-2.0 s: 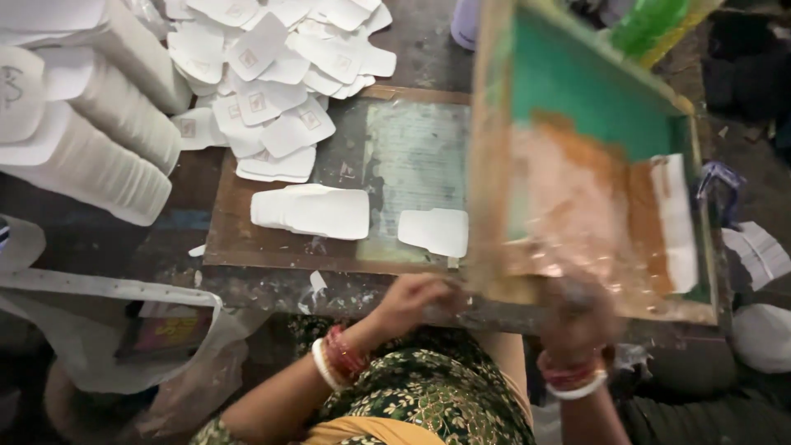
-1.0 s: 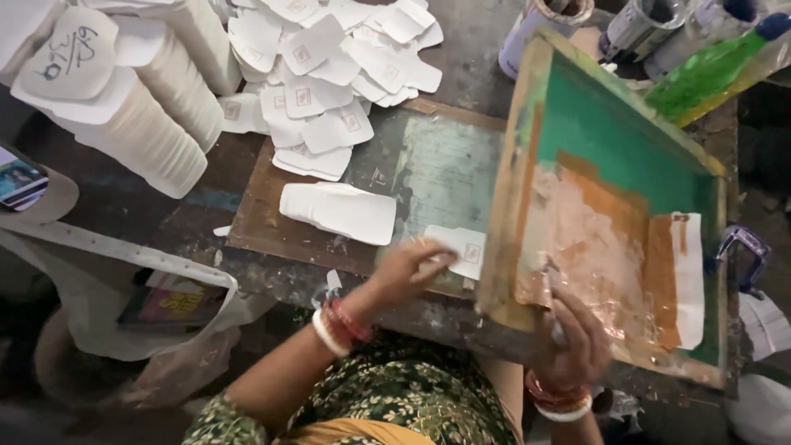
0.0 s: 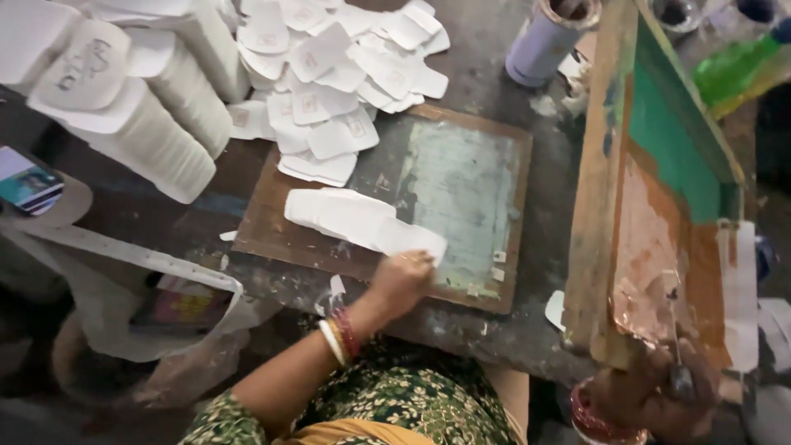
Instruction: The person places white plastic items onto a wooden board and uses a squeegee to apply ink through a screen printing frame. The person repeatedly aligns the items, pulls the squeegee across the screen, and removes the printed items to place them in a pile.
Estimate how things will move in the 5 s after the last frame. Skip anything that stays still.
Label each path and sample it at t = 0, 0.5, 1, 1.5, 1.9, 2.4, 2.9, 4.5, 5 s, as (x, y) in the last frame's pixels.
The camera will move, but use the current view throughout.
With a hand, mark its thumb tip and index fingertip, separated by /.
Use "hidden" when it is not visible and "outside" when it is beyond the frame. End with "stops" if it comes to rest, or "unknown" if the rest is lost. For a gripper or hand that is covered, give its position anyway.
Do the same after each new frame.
wooden screen printing frame with green mesh: (667, 198) (665, 195) (607, 220) (576, 238) (591, 236) (637, 213) (653, 192) (545, 212) (517, 209)
small ink-covered squeegee: (674, 328) (686, 326) (554, 304) (471, 241) (520, 305) (629, 327) (672, 325) hidden hidden
flat white plastic piece: (410, 241) (462, 247) (425, 264) (425, 264) (425, 264) (468, 213) hidden hidden hidden
flat white plastic piece: hidden hidden hidden hidden hidden hidden (351, 220) (437, 248) (437, 248)
left hand: (429, 266)/(429, 259) (468, 285)/(485, 271) (453, 306)/(465, 311) (433, 321)/(408, 303) (455, 342)/(433, 323) (433, 203)/(421, 200) (386, 246)/(384, 239) (457, 307)/(438, 300) (434, 315)/(422, 308)
right hand: (666, 356)/(680, 349) (682, 355)/(702, 345) (551, 317)/(562, 305) (473, 272)/(464, 254) (527, 321)/(533, 313) (624, 339)/(638, 332) (660, 366)/(677, 354) unknown

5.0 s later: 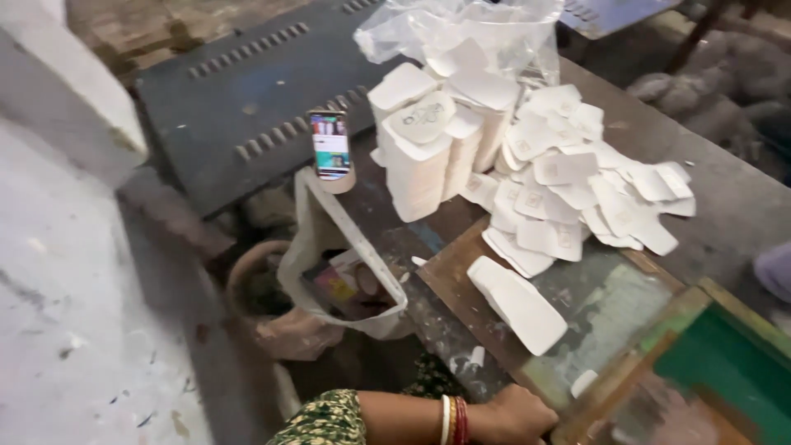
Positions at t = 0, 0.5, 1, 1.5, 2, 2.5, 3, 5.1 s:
wooden screen printing frame with green mesh: (704, 402) outside outside outside outside outside outside outside
small ink-covered squeegee: hidden outside outside outside outside outside (642, 390) hidden
flat white plastic piece: (583, 383) (617, 415) (633, 297) hidden hidden hidden hidden hidden
flat white plastic piece: hidden hidden hidden (589, 333) (667, 401) (673, 384) (673, 384) hidden
left hand: (544, 443)/(532, 426) outside/(618, 424) (598, 308)/(589, 302) (556, 373)/(553, 367) outside outside outside/(521, 420) outside/(641, 441)

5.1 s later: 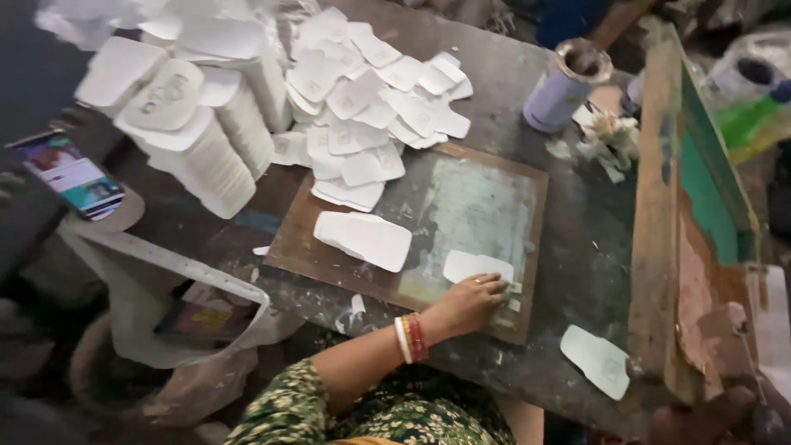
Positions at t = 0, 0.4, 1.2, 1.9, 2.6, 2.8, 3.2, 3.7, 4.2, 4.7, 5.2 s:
wooden screen printing frame with green mesh: (698, 241) (688, 230) (581, 280) (622, 243) (653, 237) (658, 233) (662, 238) (620, 244) (577, 266) (577, 271) (619, 246)
small ink-covered squeegee: hidden (719, 351) (481, 268) (600, 338) (669, 357) (679, 351) (691, 355) (578, 336) (476, 314) (475, 310) (592, 338)
flat white plastic piece: (478, 269) (471, 273) (437, 276) (471, 282) hidden hidden hidden hidden hidden hidden hidden
flat white plastic piece: hidden hidden hidden hidden (373, 235) (444, 259) (475, 265) (448, 260) (448, 260) (448, 260) (463, 278)
left hand: (493, 309)/(505, 295) (488, 311)/(503, 302) (440, 352)/(418, 335) (449, 270)/(440, 251) (401, 266)/(398, 260) (461, 302)/(464, 287) (480, 312)/(494, 301) (475, 347)/(485, 342) (444, 348)/(414, 333) (444, 348)/(417, 330) (458, 277)/(449, 259)
right hand: (713, 418)/(739, 401) (722, 382)/(735, 384) (484, 286)/(480, 275) (600, 346)/(612, 341) (670, 387)/(682, 381) (676, 376)/(690, 374) (696, 380)/(710, 378) (578, 337)/(585, 333) (478, 317)/(487, 313) (477, 333)/(468, 318) (592, 349)/(605, 345)

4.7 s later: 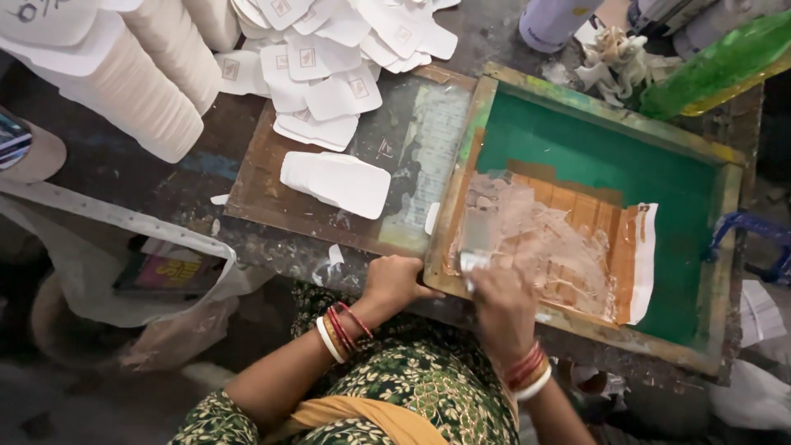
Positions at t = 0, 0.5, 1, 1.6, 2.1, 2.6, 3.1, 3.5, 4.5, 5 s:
wooden screen printing frame with green mesh: (587, 220) (649, 198) (662, 199) (671, 172) (690, 184) (595, 216) (586, 217) (631, 204) (659, 195) (684, 188)
small ink-covered squeegee: (476, 262) (607, 297) (634, 306) (663, 296) (697, 304) (505, 279) (477, 252) (566, 294) (630, 308) (685, 323)
flat white plastic piece: (433, 219) (468, 234) outside hidden hidden hidden hidden hidden hidden hidden
flat white plastic piece: hidden hidden hidden (447, 201) (461, 222) (432, 219) (432, 219) (467, 240) hidden hidden
flat white plastic piece: hidden hidden hidden hidden hidden hidden hidden hidden (382, 207) (467, 228)
left hand: (440, 298)/(411, 280) (457, 226)/(447, 206) (401, 176)/(388, 161) (460, 242)/(479, 227) (479, 260)/(492, 249) (444, 275)/(437, 283) (437, 294)/(409, 276) (476, 298)/(482, 276) (400, 241)/(401, 231) (471, 267)/(488, 253)
right hand: (477, 285)/(468, 270) (606, 308)/(621, 304) (631, 321)/(641, 316) (664, 316)/(671, 313) (697, 332)/(712, 326) (502, 286)/(505, 270) (479, 274)/(470, 260) (569, 309)/(579, 305) (634, 332)/(642, 328) (688, 353)/(699, 344)

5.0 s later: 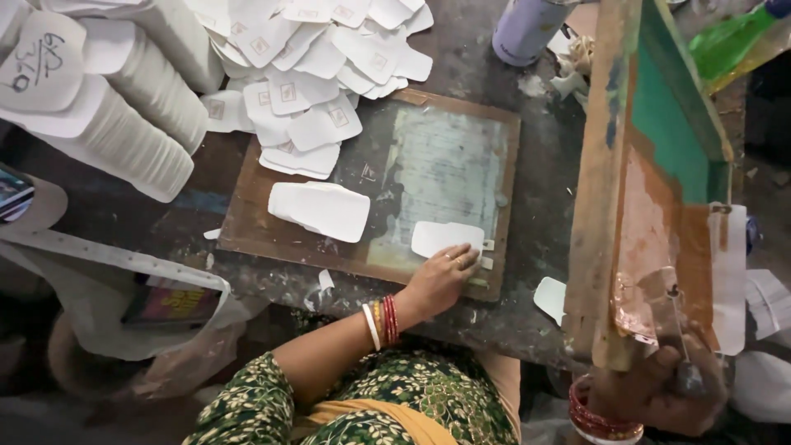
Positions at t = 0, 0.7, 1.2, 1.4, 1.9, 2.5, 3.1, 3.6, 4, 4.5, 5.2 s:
wooden screen printing frame with green mesh: (653, 185) (570, 225) (561, 225) (571, 216) (604, 205) (626, 177) (653, 186) (633, 187) (564, 227) (562, 225) (621, 216)
small ink-covered squeegee: (667, 321) (473, 268) (459, 281) (496, 291) (576, 310) (637, 313) (670, 319) (624, 309) (470, 236) (461, 281) (604, 315)
flat white plastic piece: (447, 241) (411, 244) (411, 244) (411, 244) (451, 216) (251, 72) stops
flat white plastic piece: hidden hidden hidden hidden hidden (312, 219) (446, 235) (419, 258) (419, 258) (419, 258) (402, 139)
left hand: (462, 277)/(478, 261) (435, 318)/(409, 307) (427, 313)/(403, 299) (447, 326)/(423, 313) (420, 215)/(416, 208) (363, 245)/(358, 229) (467, 263)/(478, 247) (471, 304)/(481, 294) (429, 314)/(401, 300) (428, 312)/(404, 301) (385, 178)/(377, 169)
right hand: (671, 353)/(684, 342) (480, 287)/(481, 272) (466, 306)/(452, 290) (499, 304)/(504, 295) (576, 323)/(587, 318) (631, 341)/(642, 332) (669, 341)/(685, 331) (631, 319)/(640, 311) (471, 240)/(473, 233) (467, 315)/(459, 295) (605, 336)/(617, 326)

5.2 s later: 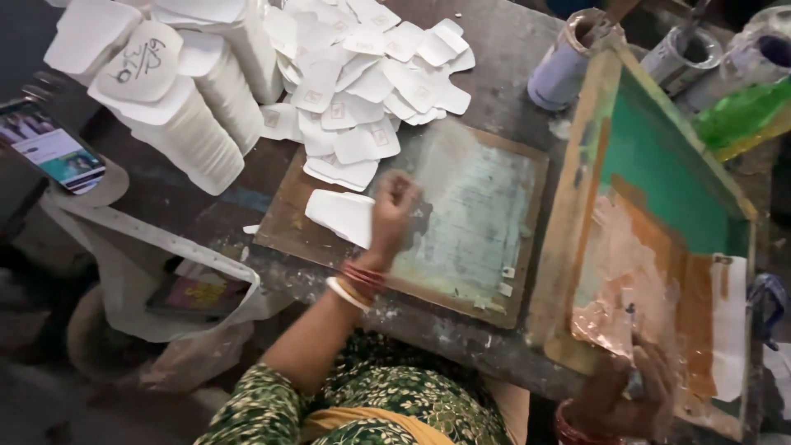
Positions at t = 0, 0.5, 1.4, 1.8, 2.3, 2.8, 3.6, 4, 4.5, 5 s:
wooden screen printing frame with green mesh: (649, 247) (665, 215) (661, 227) (592, 261) (587, 257) (586, 252) (593, 256) (638, 233) (655, 235) (672, 223)
small ink-covered squeegee: (624, 340) (663, 332) (639, 334) (500, 240) (479, 297) (552, 303) (502, 310) (600, 335) (641, 357) (676, 351)
flat white plastic piece: (445, 155) (369, 83) stops
flat white plastic piece: hidden (396, 231) (465, 249) (465, 249) (465, 249) (465, 249) (465, 249) (476, 268) (392, 49) (392, 49)
flat white plastic piece: hidden hidden hidden hidden hidden hidden hidden hidden (358, 222) (384, 231)
left hand: (420, 191)/(413, 182) (412, 266)/(414, 257) (491, 331)/(497, 321) (447, 326)/(422, 310) (445, 328)/(421, 311) (445, 324)/(416, 308) (456, 341)/(442, 327) (453, 251)/(448, 240) (386, 263)/(382, 237) (398, 251)/(394, 249)
right hand: (624, 360)/(637, 353) (659, 368)/(664, 362) (642, 349)/(645, 341) (508, 263)/(501, 250) (499, 309)/(483, 309) (576, 315)/(558, 312) (497, 329)/(501, 313) (598, 351)/(608, 342) (636, 378)/(647, 373) (674, 378)/(690, 371)

